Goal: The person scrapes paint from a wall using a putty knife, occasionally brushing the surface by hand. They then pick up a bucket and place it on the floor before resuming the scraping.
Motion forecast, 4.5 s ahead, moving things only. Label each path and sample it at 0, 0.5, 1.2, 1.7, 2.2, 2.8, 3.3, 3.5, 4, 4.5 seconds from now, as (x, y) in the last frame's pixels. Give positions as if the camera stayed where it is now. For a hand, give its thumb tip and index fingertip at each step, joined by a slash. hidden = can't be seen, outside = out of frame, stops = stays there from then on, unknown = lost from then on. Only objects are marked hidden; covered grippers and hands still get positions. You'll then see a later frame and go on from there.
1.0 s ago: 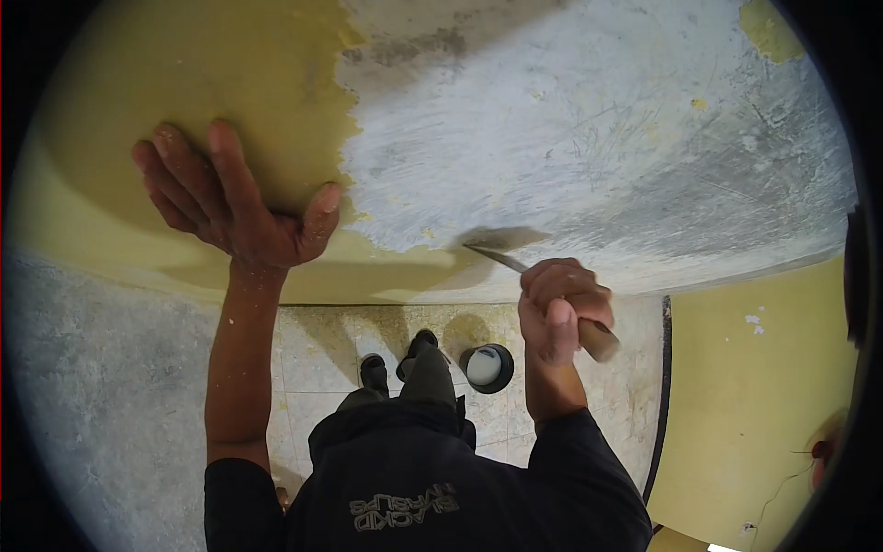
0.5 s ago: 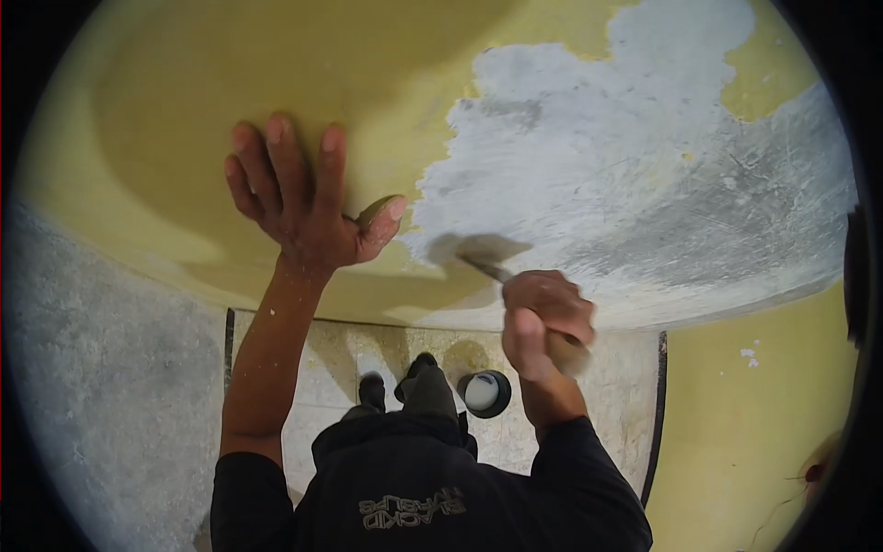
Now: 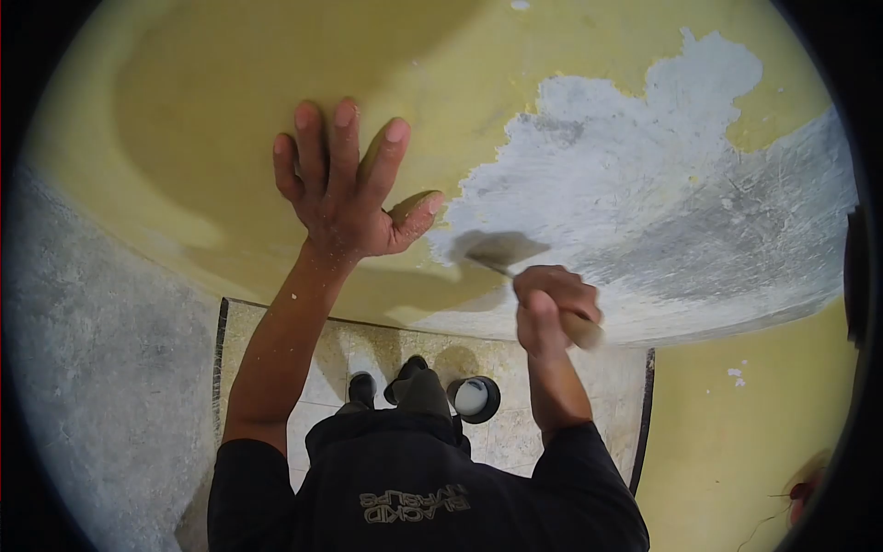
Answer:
putty knife with wooden handle: (535, 295) (513, 303) (487, 297) (487, 301) (473, 301) (468, 303) (462, 301) (447, 296) (446, 296) (482, 398)
right hand: (524, 291)/(542, 302) (495, 312)/(511, 327) (472, 299)/(488, 309) (467, 319)/(486, 328) (454, 303)/(470, 313) (454, 315)/(471, 328) (443, 298)/(458, 310) (433, 292)/(445, 301) (429, 299)/(443, 311) (470, 377)/(479, 389)

